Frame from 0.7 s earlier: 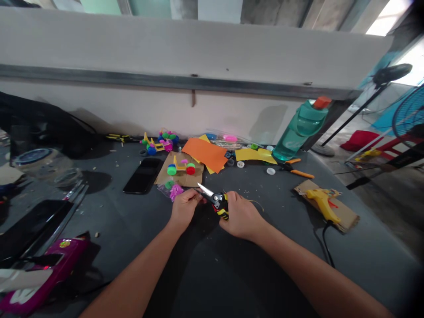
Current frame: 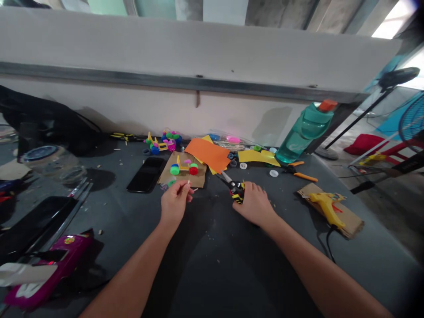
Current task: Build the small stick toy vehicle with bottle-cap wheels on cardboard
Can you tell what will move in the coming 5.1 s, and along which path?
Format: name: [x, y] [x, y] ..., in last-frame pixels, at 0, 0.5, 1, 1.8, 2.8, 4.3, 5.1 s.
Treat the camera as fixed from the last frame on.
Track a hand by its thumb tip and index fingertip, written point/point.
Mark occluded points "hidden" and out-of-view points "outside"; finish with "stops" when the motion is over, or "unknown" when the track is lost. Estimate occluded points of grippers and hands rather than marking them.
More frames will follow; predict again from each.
short wooden stick piece: [189, 183] hidden hidden hidden [218, 194] [221, 198] [222, 194]
left hand: [192, 186]/[193, 186] [194, 191]/[195, 193] [219, 208]/[217, 210] [216, 208]/[217, 208] [222, 197]/[223, 195] [222, 198]/[223, 201] [222, 194]/[223, 191]
right hand: [238, 202]/[243, 190] [242, 199]/[246, 183] [234, 203]/[231, 196] [224, 209]/[224, 208] [222, 198]/[221, 200] [224, 198]/[224, 199] [225, 194]/[226, 195]

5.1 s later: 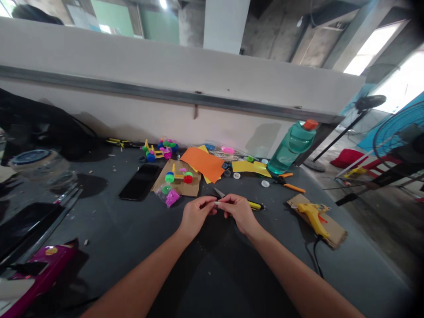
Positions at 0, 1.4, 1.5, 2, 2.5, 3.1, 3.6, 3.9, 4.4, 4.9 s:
long wooden stick: hidden hidden hidden hidden hidden hidden [221, 188] [221, 199] [221, 202] [221, 198]
short wooden stick piece: [216, 203] [217, 201] [216, 202] [215, 204] [205, 199] [204, 198] [205, 198] [211, 205] stops
short wooden stick piece: [218, 203] [218, 201] [217, 202] [216, 205] [206, 199] [205, 198] [206, 198] [212, 205] stops
orange paper sheet: [204, 163] [204, 163] [204, 163] [204, 163] [204, 163] [195, 161] stops
left hand: [216, 203]/[217, 200] [217, 204]/[217, 201] [217, 203]/[216, 202] [217, 205]/[216, 207] [202, 198]/[202, 203] [202, 197]/[202, 202] [203, 197]/[203, 204] [208, 203]/[207, 211] [208, 204]/[208, 210] [209, 202]/[210, 206]
right hand: [219, 203]/[219, 204] [220, 201]/[220, 201] [219, 202]/[220, 201] [218, 205]/[218, 205] [226, 183]/[221, 178] [222, 175]/[219, 176] [224, 188]/[220, 187] [214, 206]/[213, 199] [213, 206]/[213, 208] [214, 205]/[215, 207]

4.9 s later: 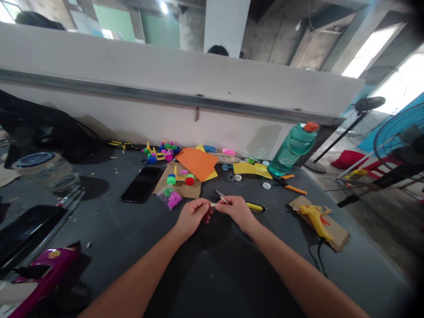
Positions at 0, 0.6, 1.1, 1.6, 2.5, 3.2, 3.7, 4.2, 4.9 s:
long wooden stick: [223, 200] [221, 194] [216, 205] [220, 204] [220, 199] [223, 199] [224, 199] [222, 200] [220, 200]
short wooden stick piece: [213, 204] [212, 203] [209, 199] [211, 202] [210, 200] [190, 189] stops
left hand: [211, 204]/[212, 208] [210, 202]/[209, 208] [207, 199]/[207, 204] [211, 201]/[209, 209] [209, 200]/[210, 205] [190, 193]/[190, 196] [198, 197]/[200, 197] [213, 205]/[214, 215] [213, 206]/[213, 215]
right hand: [216, 207]/[217, 209] [221, 199]/[215, 201] [218, 205]/[216, 204] [219, 204]/[217, 207] [215, 203]/[214, 203] [218, 201]/[218, 203] [219, 200]/[219, 203] [216, 203]/[216, 206] [215, 203]/[214, 206]

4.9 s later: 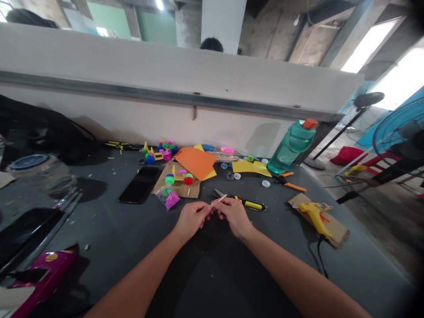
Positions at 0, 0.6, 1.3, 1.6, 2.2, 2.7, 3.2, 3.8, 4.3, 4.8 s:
yellow and black snips: [239, 201] [239, 201] [234, 205] [229, 203] [236, 193] [219, 212] stops
long wooden stick: [219, 200] [220, 199] [201, 187] [198, 186] [197, 186] [193, 183] [200, 186] stops
left hand: [212, 206]/[212, 214] [214, 205]/[213, 215] [196, 195]/[196, 203] [193, 195]/[194, 202] [192, 195]/[194, 202] [190, 194]/[190, 202] [194, 197]/[194, 201] [194, 197]/[195, 200] [196, 192]/[198, 199] [198, 193]/[197, 200]
right hand: [214, 202]/[213, 205] [214, 202]/[213, 207] [232, 214]/[234, 202] [228, 209]/[225, 200] [234, 209]/[229, 202] [223, 229]/[220, 222] [223, 231]/[224, 228] stops

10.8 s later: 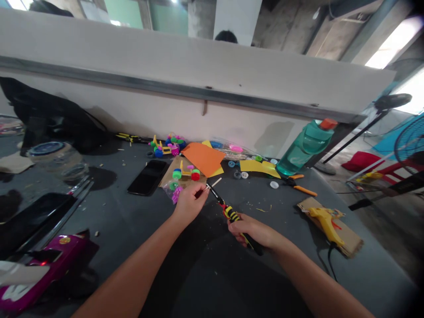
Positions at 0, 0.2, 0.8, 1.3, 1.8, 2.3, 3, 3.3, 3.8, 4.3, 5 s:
yellow and black snips: [231, 214] [231, 214] [245, 193] [233, 211] [231, 213] [230, 213] [230, 214] [230, 213] [230, 214] stops
long wooden stick: [215, 183] [214, 183] [203, 176] [206, 176] [210, 180] [211, 180] [211, 181] [210, 181] [210, 181] [210, 182] [213, 180]
left hand: [208, 190]/[206, 197] [208, 190]/[206, 196] [199, 183]/[200, 189] [200, 184]/[201, 189] [204, 187]/[203, 193] stops
right hand: [231, 229]/[233, 227] [232, 230]/[232, 227] [246, 199]/[232, 198] [235, 232]/[231, 224] [236, 237]/[231, 229] stops

